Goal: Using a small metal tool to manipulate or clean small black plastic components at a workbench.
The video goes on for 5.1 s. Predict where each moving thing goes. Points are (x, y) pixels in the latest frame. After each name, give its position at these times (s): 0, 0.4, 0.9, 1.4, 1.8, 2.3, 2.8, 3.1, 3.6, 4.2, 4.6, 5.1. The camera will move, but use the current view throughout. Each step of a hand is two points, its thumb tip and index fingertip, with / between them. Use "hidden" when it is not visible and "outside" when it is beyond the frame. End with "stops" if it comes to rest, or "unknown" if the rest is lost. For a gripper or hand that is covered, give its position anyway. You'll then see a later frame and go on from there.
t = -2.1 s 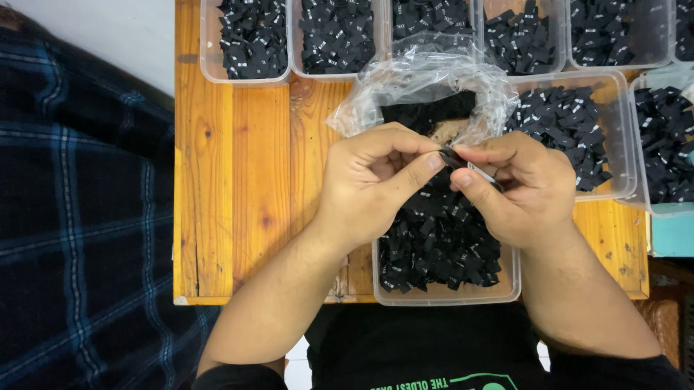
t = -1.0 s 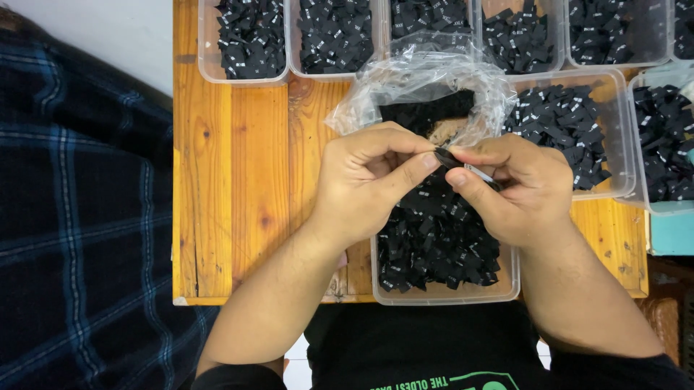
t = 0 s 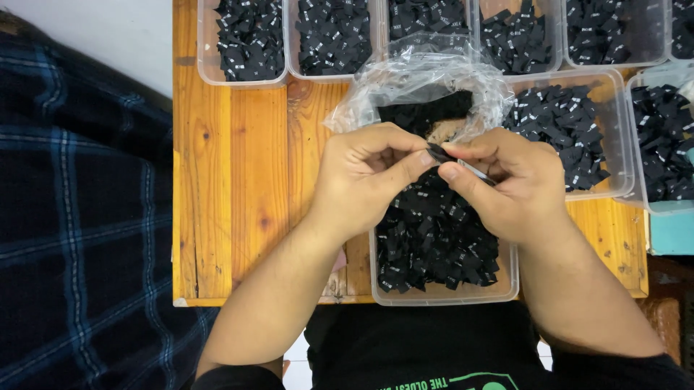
small metal thread snips: (464, 166) (448, 154) (441, 149) (488, 124) (496, 142) (490, 146) (495, 142) (574, 116) (627, 63) (627, 58) (551, 136) (504, 164)
small black fabric label: (432, 151) (428, 143) (428, 142) (423, 131) (433, 146) (436, 160) (443, 151) (511, 108) (577, 62) hidden hidden hidden
left hand: (430, 157)/(429, 157) (427, 149)/(428, 148) (427, 144)/(426, 146) (426, 145)/(424, 123) (415, 150)/(436, 128) (425, 163)/(447, 133) (441, 163)/(443, 133) (425, 145)/(429, 143) (448, 173)/(445, 173) (430, 206)/(435, 187) (428, 203)/(427, 188) (389, 187)/(408, 181)
right hand: (447, 169)/(452, 151) (440, 160)/(444, 149) (441, 153)/(444, 151) (482, 135)/(480, 113) (459, 143)/(459, 131) (455, 146)/(459, 143) (461, 138)/(465, 142) (534, 95)/(534, 103) (603, 49)/(600, 63) (610, 45)/(612, 17) (505, 126)/(499, 118) (469, 162)/(463, 149)

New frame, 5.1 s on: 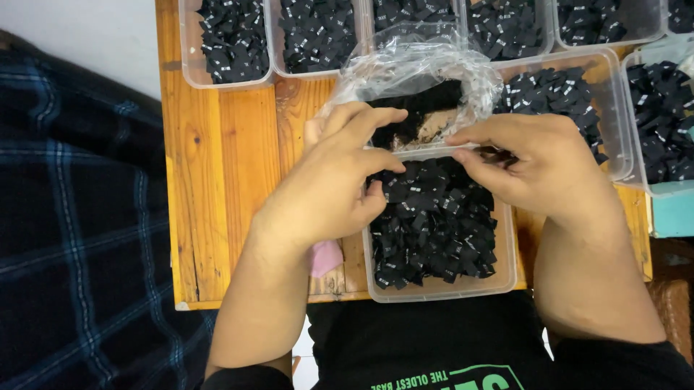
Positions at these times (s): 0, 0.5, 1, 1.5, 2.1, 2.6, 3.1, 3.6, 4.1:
small metal thread snips: (494, 155) (489, 159) (477, 169) (493, 162) (490, 162) (488, 161) (489, 155) (457, 161) (453, 167)
left hand: (379, 184)/(397, 176) (394, 179)/(389, 184) (422, 166)/(420, 165) (413, 163)/(413, 145) (417, 167)/(421, 138) (417, 159)/(415, 153) (423, 166)/(417, 154) (407, 161)/(396, 139) (410, 163)/(401, 144)
right hand: (459, 154)/(452, 141) (448, 161)/(443, 144) (434, 169)/(441, 164) (435, 175)/(441, 151) (439, 169)/(447, 169) (439, 167)/(444, 165) (443, 161)/(445, 157) (443, 172)/(443, 146) (439, 182)/(441, 152)

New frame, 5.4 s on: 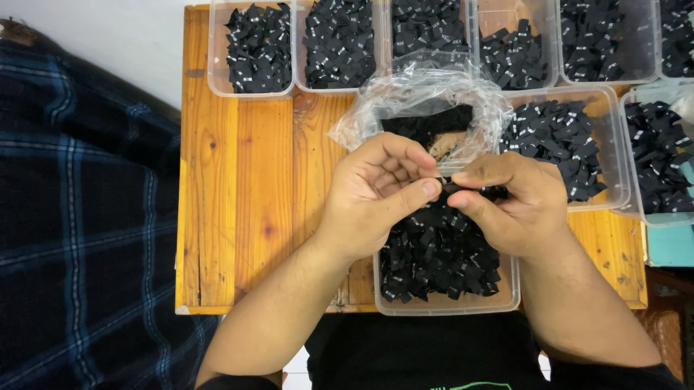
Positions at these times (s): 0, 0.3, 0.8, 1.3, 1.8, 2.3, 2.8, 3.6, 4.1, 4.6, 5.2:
small metal thread snips: (475, 190) (474, 188) (474, 189) (474, 190) (476, 180) (457, 174) (466, 181) (467, 183) (455, 168) (497, 154) (488, 176)
small black fabric label: (444, 184) (441, 182) (444, 184) (444, 184) (428, 166) (428, 162) (432, 163) (436, 169) (429, 155) (429, 161) (434, 175)
left hand: (436, 187)/(427, 166) (435, 183)/(424, 164) (439, 186)/(431, 168) (437, 185)/(431, 168) (425, 173)/(415, 154) (425, 166)/(425, 156) (426, 167)/(427, 158) (431, 175)/(432, 168) (424, 162)/(426, 158) (430, 171)/(428, 139) (434, 184)/(436, 139)
right hand: (451, 199)/(463, 178) (455, 197)/(464, 177) (452, 204)/(462, 179) (450, 202)/(462, 178) (458, 189)/(467, 166) (458, 182)/(456, 166) (455, 186)/(459, 167) (452, 188)/(458, 170) (449, 170)/(453, 167) (471, 158)/(471, 137) (450, 179)/(448, 161)

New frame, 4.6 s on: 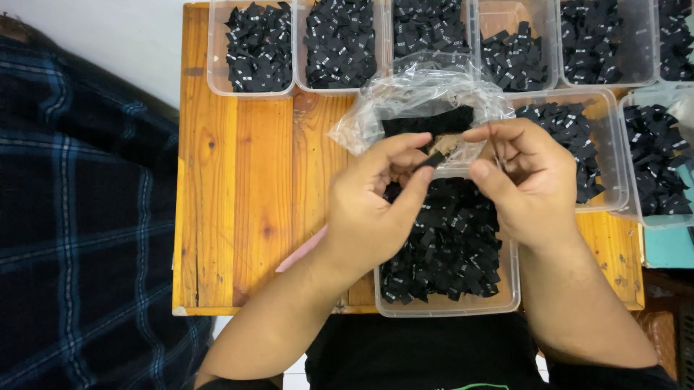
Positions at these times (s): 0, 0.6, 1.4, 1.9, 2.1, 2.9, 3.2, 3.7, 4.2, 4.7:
small metal thread snips: (497, 155) (488, 177) (496, 176) (497, 169) (502, 168) (465, 167) (470, 182) stops
small black fabric label: (429, 161) (434, 176) (450, 185) (446, 184) (449, 183) (427, 161) (421, 161) (424, 166) (427, 169) (429, 170)
left hand: (431, 172)/(429, 140) (435, 185)/(438, 140) (441, 198)/(436, 130) (447, 194)/(444, 137) (448, 194)/(452, 158) (425, 167)/(430, 159) (421, 166)/(421, 160) (423, 167)/(425, 170) stops
right hand: (471, 160)/(471, 138) (449, 180)/(448, 162) (459, 187)/(453, 176) (458, 180)/(460, 179) (461, 178)/(462, 174) (472, 182)/(464, 157) (458, 186)/(457, 166) (451, 190)/(453, 169) stops

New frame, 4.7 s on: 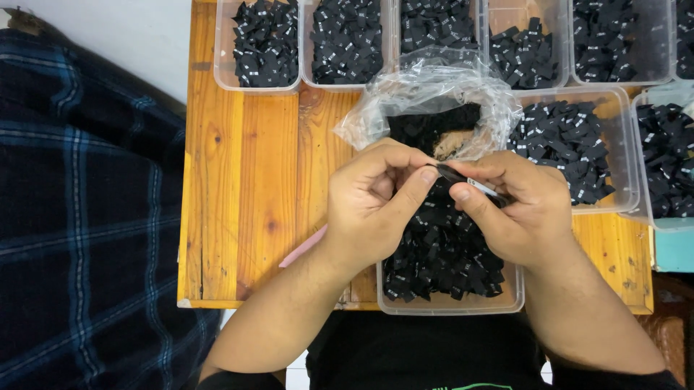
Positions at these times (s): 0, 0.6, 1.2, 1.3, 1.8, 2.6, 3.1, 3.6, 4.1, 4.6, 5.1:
small metal thread snips: (472, 183) (471, 181) (493, 155) (493, 152) (498, 152) (504, 154) (520, 163) (509, 164) (502, 169) (503, 170) (510, 175)
small black fabric label: (434, 166) (434, 165) (352, 105) (300, 78) (299, 74) hidden hidden hidden hidden hidden hidden
left hand: (430, 168)/(432, 170) (431, 167)/(433, 168) (357, 120)/(349, 98) (309, 95)/(300, 73) (301, 94)/(282, 66) (269, 98)/(276, 61) (382, 178)/(391, 187) (383, 190)/(393, 199) (394, 204)/(398, 206) (401, 220)/(394, 222) (430, 197)/(436, 193)
right hand: (457, 188)/(456, 167) (457, 182)/(458, 166) (489, 157)/(493, 140) (489, 157)/(497, 140) (493, 157)/(502, 139) (496, 154)/(506, 135) (476, 158)/(486, 141) (471, 158)/(476, 140) (468, 162)/(471, 144) (467, 162)/(471, 147) (471, 173)/(469, 163)

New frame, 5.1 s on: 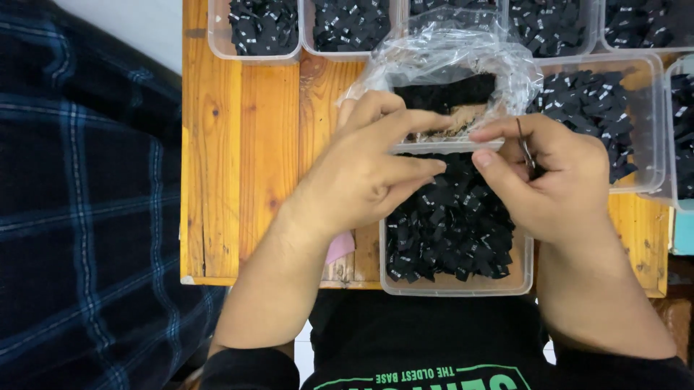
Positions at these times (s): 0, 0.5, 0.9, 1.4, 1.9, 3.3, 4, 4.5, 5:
small metal thread snips: (526, 151) (503, 170) (507, 161) (500, 167) (526, 155) (529, 144) (526, 145) (495, 140) (462, 154)
small black fabric label: hidden (446, 172) (455, 151) (458, 152) (463, 165) (461, 154) (465, 158) (446, 146) (442, 145)
left hand: (438, 174)/(444, 169) (431, 162)/(436, 175) (438, 154)/(438, 145) (454, 162)/(450, 148) (463, 182)/(444, 151) (447, 154)/(448, 157) (459, 165)/(462, 159) (441, 155)/(445, 141) (434, 148)/(438, 141)
right hand: (483, 148)/(482, 138) (459, 191)/(461, 180) (463, 172)/(468, 169) (451, 171)/(458, 170) (475, 168)/(476, 161) (481, 152)/(480, 149) (477, 153)/(480, 154) (500, 152)/(461, 144) (470, 167)/(455, 166)

